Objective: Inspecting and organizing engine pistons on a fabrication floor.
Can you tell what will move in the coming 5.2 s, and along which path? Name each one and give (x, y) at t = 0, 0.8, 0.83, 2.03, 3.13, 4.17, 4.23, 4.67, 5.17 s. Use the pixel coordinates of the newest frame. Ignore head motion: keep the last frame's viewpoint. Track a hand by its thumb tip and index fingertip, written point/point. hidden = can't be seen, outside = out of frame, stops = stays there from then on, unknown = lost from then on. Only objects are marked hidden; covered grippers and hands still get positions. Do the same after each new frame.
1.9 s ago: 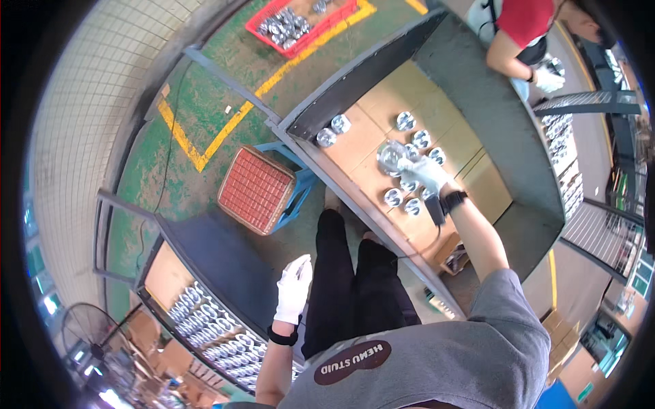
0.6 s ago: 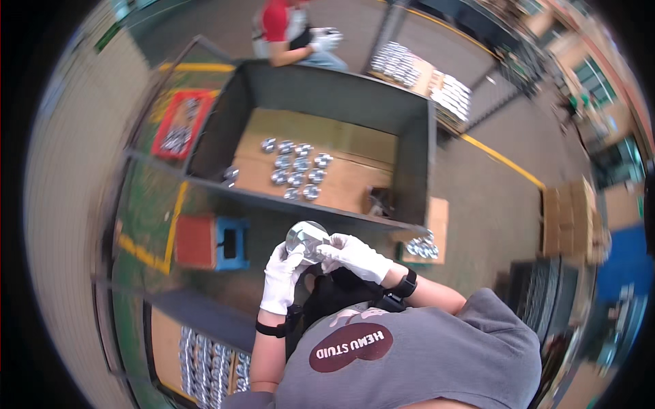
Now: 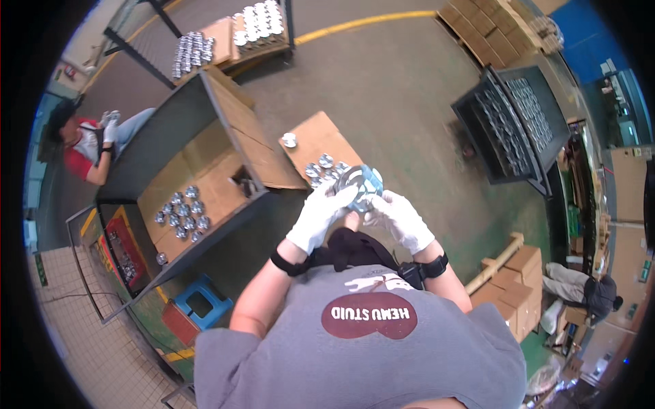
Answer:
shiny metal piston: (360, 187) (421, 61) (416, 57) (228, 45) (240, 38) (240, 38) (240, 38) hidden hidden
left hand: (347, 192)/(351, 183) (417, 63)/(413, 68) (412, 57)/(407, 61) (239, 34)/(231, 43) (241, 40)/(236, 39) (378, 124)/(378, 128) (392, 126)/(392, 135) (454, 139)/(452, 145) (437, 192)/(437, 195)
right hand: (369, 200)/(363, 205) (433, 67)/(430, 72) (427, 60)/(425, 65) outside outside outside outside (399, 91)/(402, 101) (389, 216)/(392, 220)

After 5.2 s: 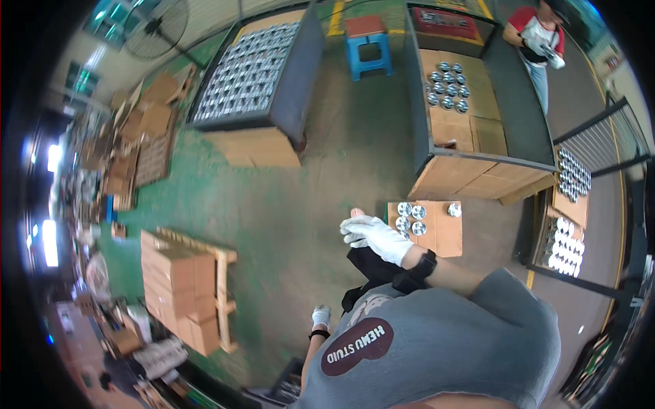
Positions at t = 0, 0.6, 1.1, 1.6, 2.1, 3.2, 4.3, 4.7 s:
shiny metal piston: hidden hidden hidden (426, 35) (408, 63) outside (393, 26) (360, 147)
left hand: (328, 306)/(325, 305) (289, 181)/(288, 183) (292, 91)/(290, 91) (322, 72)/(321, 78) (329, 33)/(325, 39) outside (390, 31)/(394, 43) (366, 143)/(365, 158)
right hand: (350, 225)/(344, 227) (375, 97)/(376, 98) (410, 31)/(412, 33) (450, 54)/(445, 54) (407, 66)/(409, 76) outside (384, 39)/(381, 45) (347, 158)/(346, 161)

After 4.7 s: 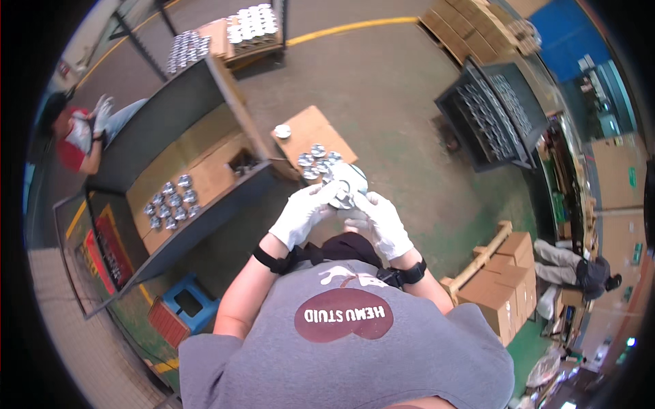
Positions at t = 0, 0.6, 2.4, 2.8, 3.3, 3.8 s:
shiny metal piston: (346, 185) (440, 110) (224, 35) (232, 24) stops
left hand: (332, 188)/(340, 186) (428, 109)/(431, 117) (230, 33)/(219, 40) (237, 25)/(231, 24) (233, 28)/(228, 29) (244, 40)/(244, 44)
right hand: (358, 195)/(354, 199) (459, 117)/(437, 126) outside outside outside outside

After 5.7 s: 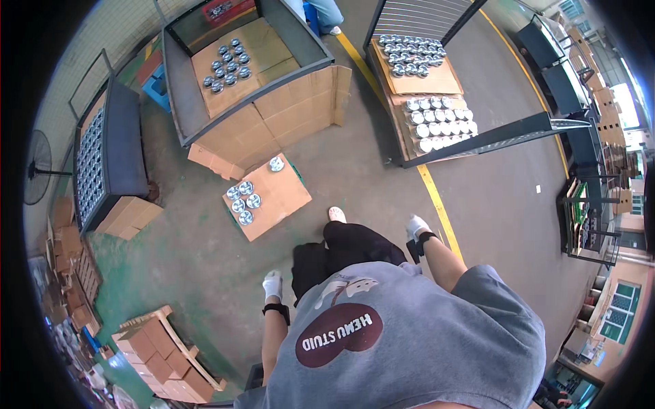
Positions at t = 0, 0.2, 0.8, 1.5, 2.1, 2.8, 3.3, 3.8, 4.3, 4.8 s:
left hand: (281, 276)/(279, 276) (269, 265)/(270, 265) (240, 290)/(240, 290) (240, 275)/(238, 271) (301, 296)/(303, 296) (298, 292)/(302, 293) (282, 294)/(283, 293) (333, 306)/(333, 306) (357, 307)/(359, 306) (347, 313)/(349, 315)
right hand: (406, 225)/(406, 219) (400, 199)/(400, 181) (380, 157)/(384, 138) (368, 182)/(373, 164) (376, 183)/(376, 159) (364, 134)/(362, 119) (366, 140)/(365, 127) (377, 110)/(373, 100) (375, 91)/(370, 83) (373, 97)/(366, 86)

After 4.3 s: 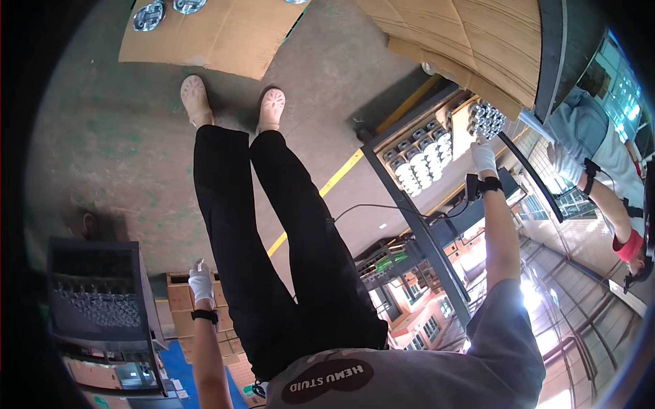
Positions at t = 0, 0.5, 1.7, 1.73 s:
left hand: (202, 263)/(201, 258) (187, 264)/(184, 261) (112, 210)/(109, 203) (111, 207)/(108, 199)
right hand: (477, 142)/(482, 127) (469, 139)/(480, 124) (342, 230)/(338, 227) (338, 230)/(335, 226)

